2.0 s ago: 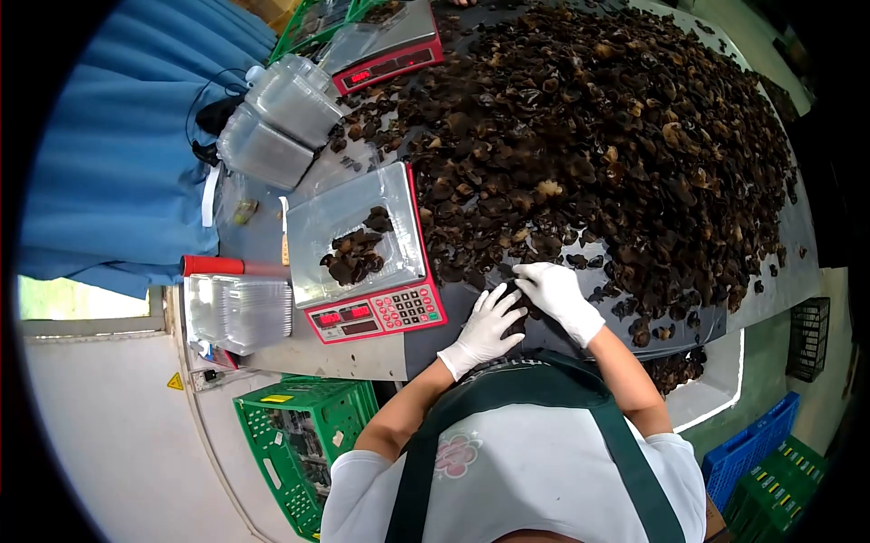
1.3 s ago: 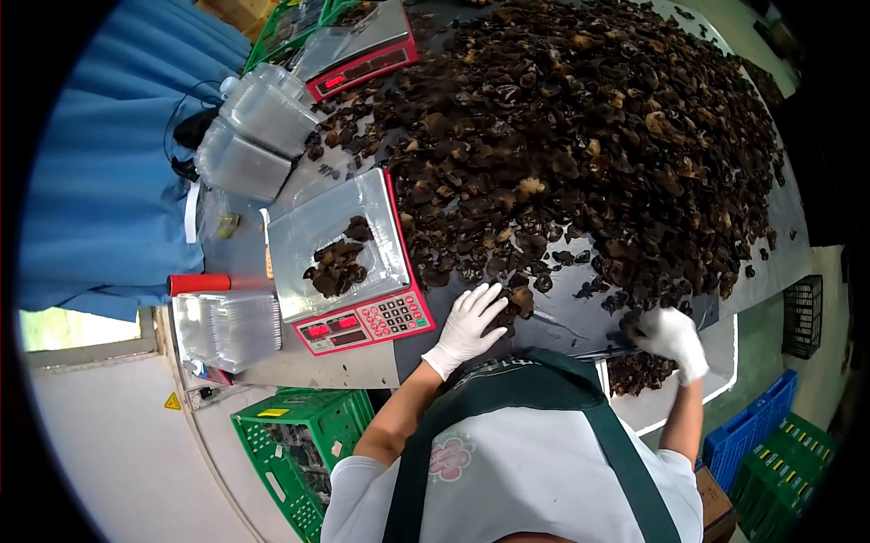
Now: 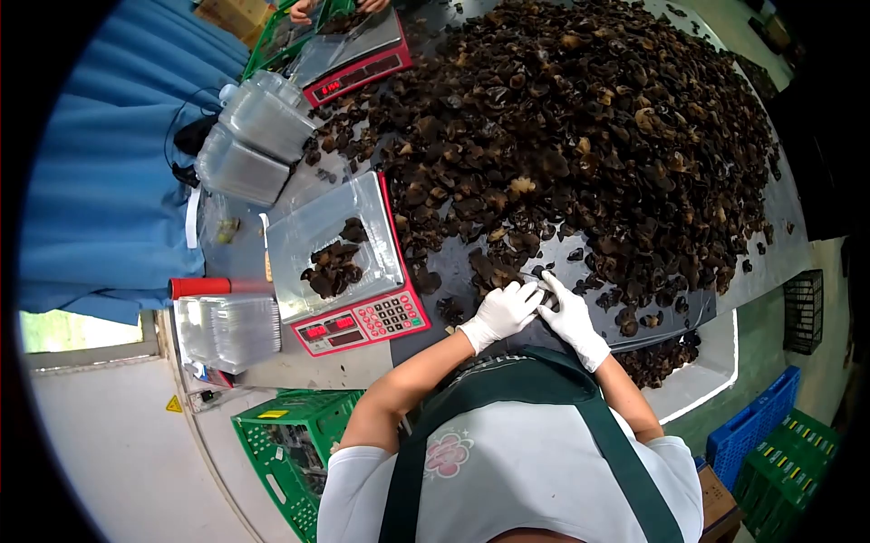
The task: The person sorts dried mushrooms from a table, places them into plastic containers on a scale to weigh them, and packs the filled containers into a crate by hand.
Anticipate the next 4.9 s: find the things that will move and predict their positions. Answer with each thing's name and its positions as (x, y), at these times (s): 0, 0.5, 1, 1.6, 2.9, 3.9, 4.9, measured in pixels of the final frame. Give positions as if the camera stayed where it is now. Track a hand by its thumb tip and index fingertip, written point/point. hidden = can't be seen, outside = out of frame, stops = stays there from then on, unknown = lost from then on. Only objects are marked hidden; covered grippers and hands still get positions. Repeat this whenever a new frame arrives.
handful of dark dried mushrooms: (523, 291) (458, 275) (335, 253) (333, 245) (333, 245) hidden hidden
handful of dark dried mushrooms: hidden hidden hidden (492, 272) (516, 292) (314, 267) hidden
left hand: (533, 314)/(540, 292) (474, 265)/(470, 259) (351, 256)/(340, 238) (491, 310)/(469, 268) (515, 290)/(513, 285) (281, 268)/(265, 256) (254, 311)/(254, 304)
right hand: (536, 309)/(543, 272) (545, 308)/(551, 271) (535, 283)/(539, 255) (517, 291)/(520, 270) (537, 281)/(545, 255) (535, 260)/(537, 243) (348, 239)/(339, 227)

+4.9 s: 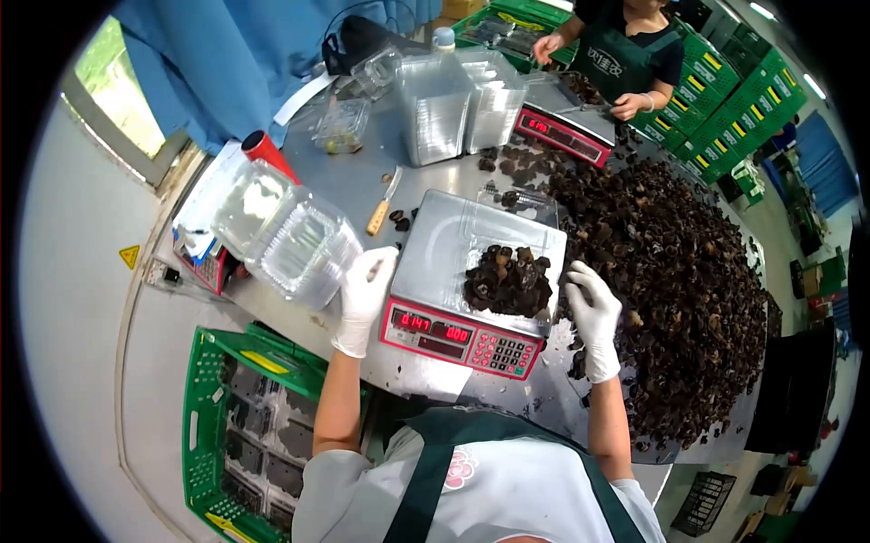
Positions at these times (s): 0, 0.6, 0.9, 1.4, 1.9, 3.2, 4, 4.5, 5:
small clump of dark dried mushrooms: hidden hidden (619, 319) (627, 280) (591, 267) (544, 272) hidden hidden hidden
left hand: (389, 261)/(391, 253) (434, 266)/(435, 256) (425, 244)/(427, 234) (415, 251)/(417, 241) (423, 253)/(427, 243) (470, 220)/(462, 205) (514, 218)/(508, 198) (567, 164)/(555, 140) (462, 200)/(462, 192)
right hand: (571, 286)/(574, 273) (601, 294)/(614, 275) (609, 332)/(620, 315) (620, 275)/(622, 272) (596, 266)/(586, 238) (550, 291)/(570, 259) (552, 289)/(568, 257) (591, 307)/(601, 289) (588, 319)/(595, 306)

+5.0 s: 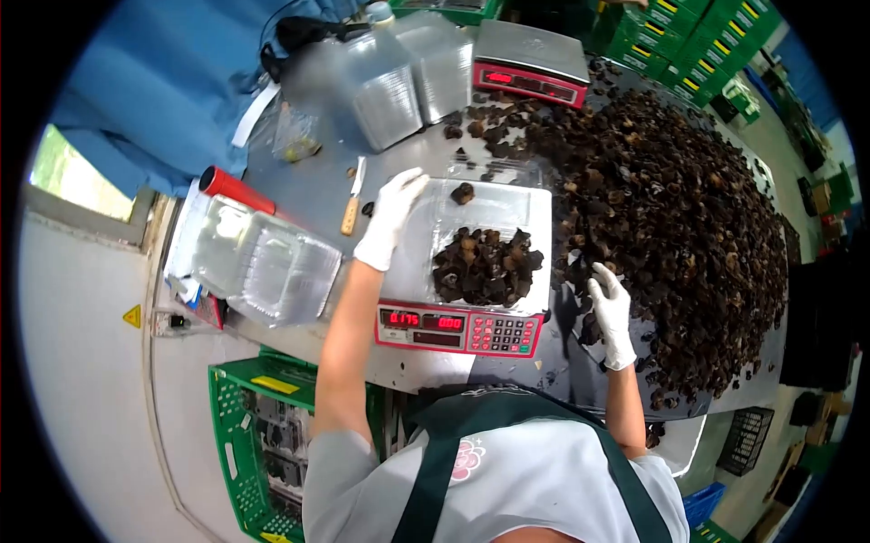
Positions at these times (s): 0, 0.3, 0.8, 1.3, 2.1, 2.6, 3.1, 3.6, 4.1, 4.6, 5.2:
clear plastic clamshell container: (488, 251) (487, 243) (484, 266) (486, 264) (483, 265) (483, 268) (485, 337) (478, 374) (456, 391) (387, 426) (305, 469)
left hand: (422, 182)/(423, 172) (424, 169)/(433, 161) (431, 288)/(427, 267) (430, 286)/(426, 273) (432, 297)/(429, 288) (432, 304)/(431, 296) (433, 325)/(424, 297) (415, 351)/(401, 344) (395, 410)/(407, 375) (349, 443)/(366, 416) (289, 477)/(282, 459)
right hand: (591, 281)/(596, 265) (583, 270)/(588, 249) (552, 282)/(553, 261) (538, 297)/(538, 258) (533, 299)/(533, 293) (533, 301)/(535, 298) (548, 318)/(550, 314) (549, 333)/(551, 340) (491, 404)/(487, 387) (461, 442)/(460, 430) (443, 433)/(441, 425)

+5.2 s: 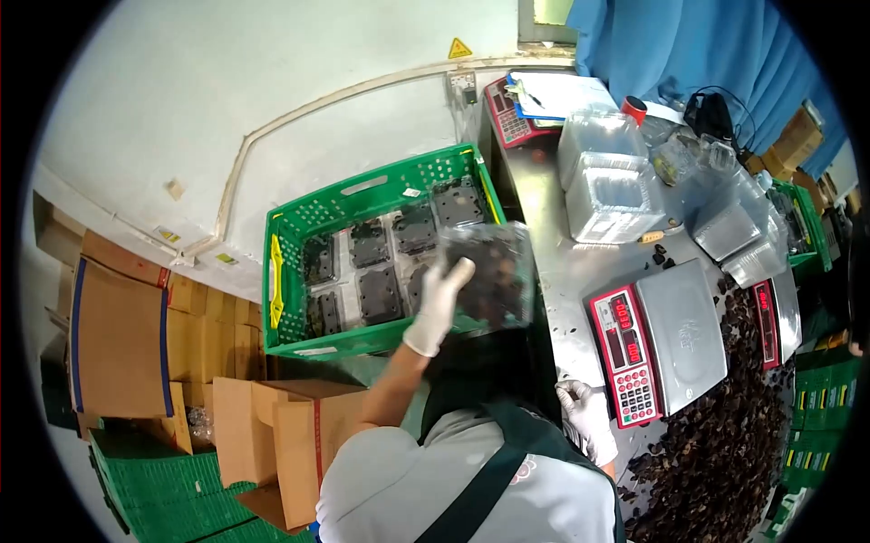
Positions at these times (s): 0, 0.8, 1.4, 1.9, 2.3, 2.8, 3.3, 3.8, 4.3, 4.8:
clear plastic clamshell container: (608, 176) (608, 176) (613, 182) (610, 180) (654, 139) (687, 327) (684, 334) stops
left hand: (468, 261)/(469, 248) (474, 174)/(464, 161) (628, 218)/(632, 205) (620, 214)/(617, 200) (662, 204)/(662, 196) (661, 377)/(669, 355) (626, 482)/(649, 468) (597, 492)/(637, 475) (639, 493)/(667, 484) (688, 460)/(721, 453)
right hand: (558, 392)/(561, 387) (579, 381)/(580, 382) (590, 400)/(592, 394) (605, 428)/(603, 421) (602, 462)/(600, 455) (604, 493)/(600, 487) (604, 508)/(603, 505) (590, 515)/(618, 522) (627, 497)/(649, 502) (664, 491)/(674, 489)

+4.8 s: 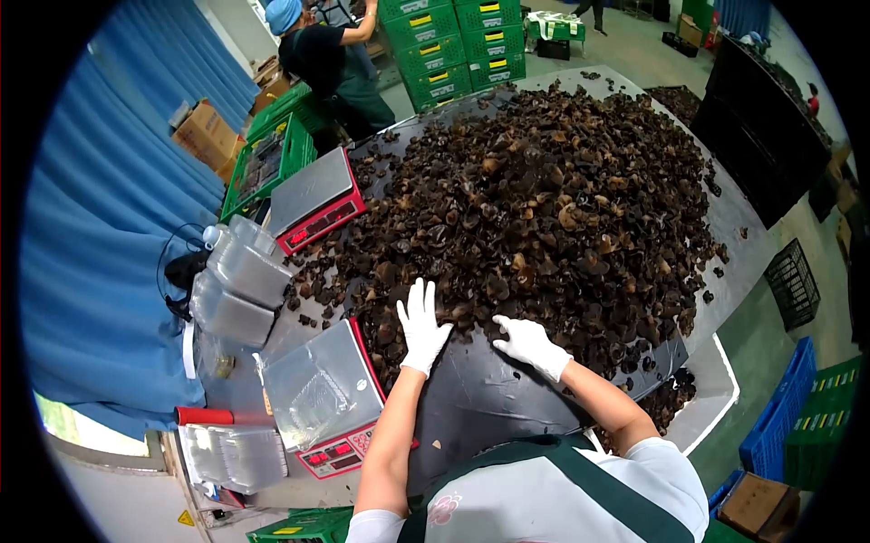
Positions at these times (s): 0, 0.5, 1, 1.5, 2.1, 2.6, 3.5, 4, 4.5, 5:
left hand: (452, 324)/(432, 283) (464, 257)/(430, 228) (484, 298)/(456, 268) (489, 394)/(482, 372) (467, 381)/(451, 360) (471, 372)/(462, 340) (499, 388)/(487, 352) (468, 410)/(450, 387) stops
right hand: (494, 344)/(496, 319) (502, 221)/(525, 188) (493, 289)/(509, 262) (511, 383)/(511, 365) (518, 331)/(520, 314) (500, 354)/(499, 330) (516, 405)/(512, 382) (531, 409)/(532, 392) (500, 375)/(497, 369) (648, 393)/(651, 383)

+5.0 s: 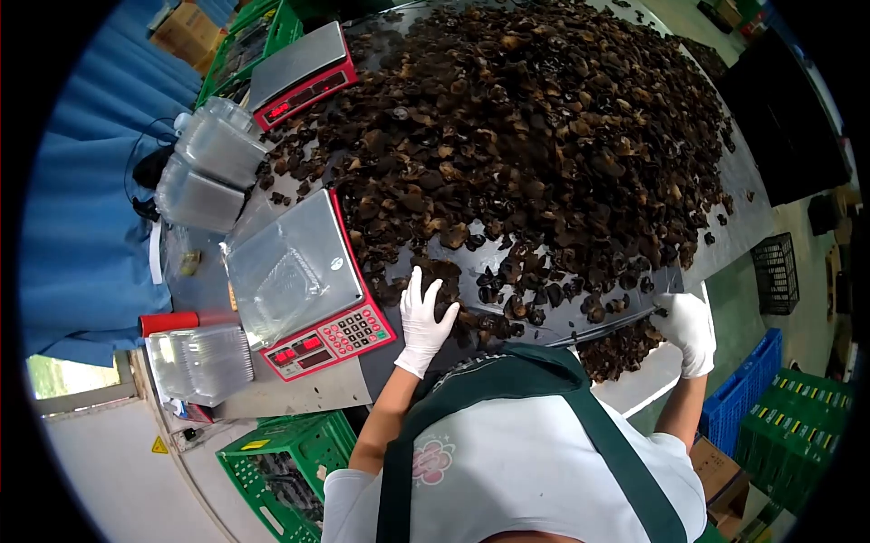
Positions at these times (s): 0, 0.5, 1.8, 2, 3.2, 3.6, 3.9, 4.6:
left hand: (455, 306)/(438, 280) (491, 315)/(492, 278) (499, 301)/(497, 298) (494, 301)/(491, 300) (449, 309)/(435, 280) (477, 344)/(460, 283) (458, 272)/(446, 248) (464, 342)/(454, 319)
right hand: (654, 313)/(657, 304) (515, 293)/(515, 263) (529, 280)/(524, 271) (503, 283)/(503, 270) (657, 306)/(661, 301) (538, 327)/(545, 283) (548, 272)/(552, 253) (510, 336)/(507, 318)

